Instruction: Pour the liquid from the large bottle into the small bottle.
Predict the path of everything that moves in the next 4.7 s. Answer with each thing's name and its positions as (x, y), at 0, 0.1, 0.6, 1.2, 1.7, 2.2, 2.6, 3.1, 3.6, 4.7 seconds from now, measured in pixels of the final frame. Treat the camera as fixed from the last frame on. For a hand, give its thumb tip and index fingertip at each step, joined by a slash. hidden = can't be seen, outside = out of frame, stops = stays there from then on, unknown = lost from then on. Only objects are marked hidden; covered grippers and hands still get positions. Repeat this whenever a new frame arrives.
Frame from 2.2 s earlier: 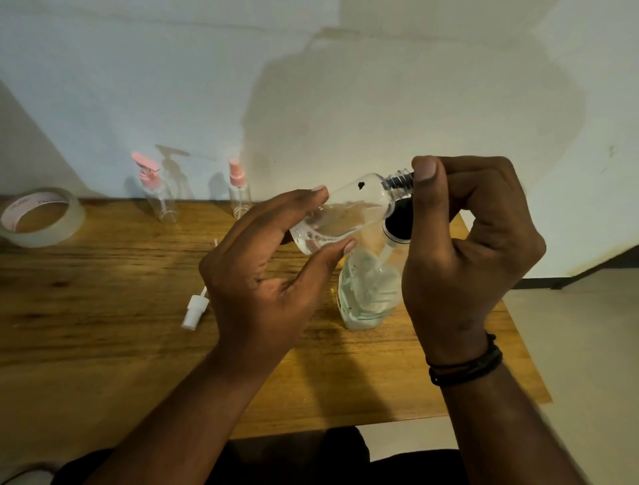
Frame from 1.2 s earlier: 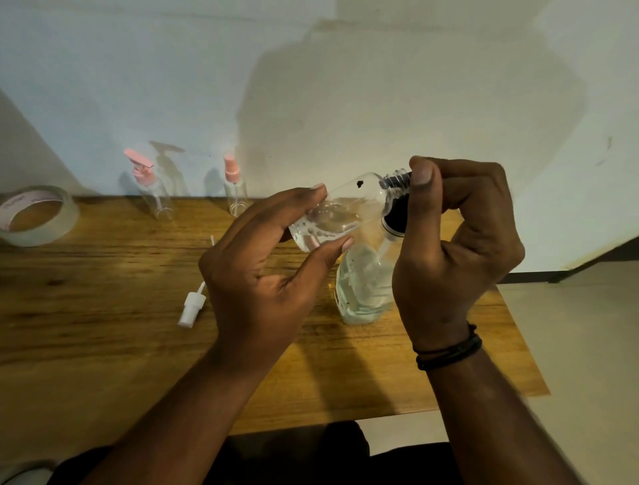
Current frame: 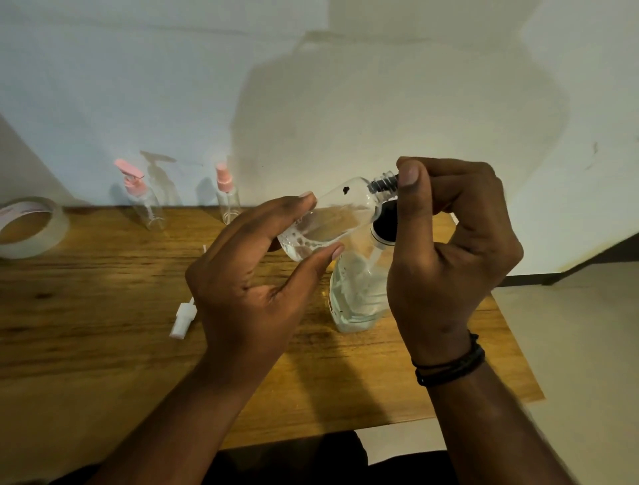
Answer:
right hand: (420, 169)/(410, 185) (421, 172)/(411, 188) (418, 168)/(408, 184) (412, 173)/(404, 189) (418, 173)/(408, 189) (416, 169)/(407, 183) (410, 178)/(399, 192) (411, 176)/(402, 190) (417, 172)/(407, 182) (418, 169)/(408, 189)

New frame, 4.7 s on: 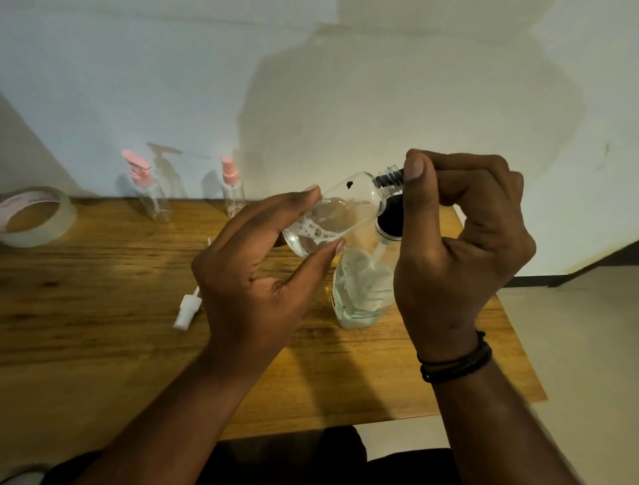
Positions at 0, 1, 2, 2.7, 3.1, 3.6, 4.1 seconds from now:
right hand: (426, 163)/(416, 183) (428, 162)/(418, 181) (431, 163)/(423, 181) (426, 162)/(419, 180) (424, 168)/(410, 186) (422, 173)/(404, 192) (428, 163)/(415, 182)

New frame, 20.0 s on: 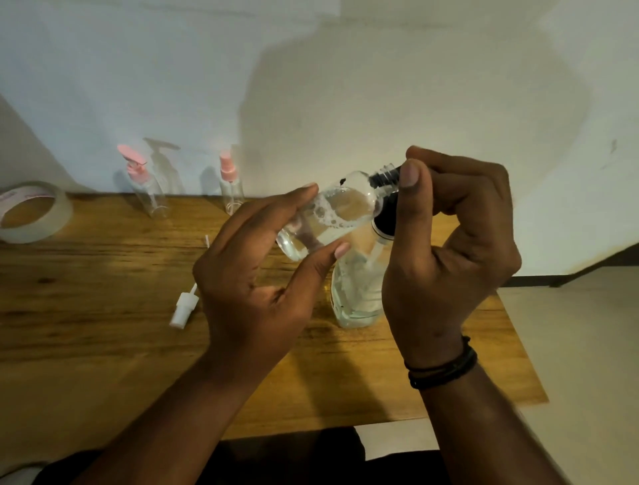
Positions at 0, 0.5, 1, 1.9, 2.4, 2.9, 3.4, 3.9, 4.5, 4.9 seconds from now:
right hand: (421, 168)/(415, 180) (416, 170)/(413, 181) (421, 175)/(409, 187) (418, 166)/(410, 181) (414, 165)/(407, 178) (407, 171)/(397, 185) (410, 173)/(402, 187) (416, 172)/(409, 187) (411, 173)/(404, 185) (410, 170)/(403, 183)

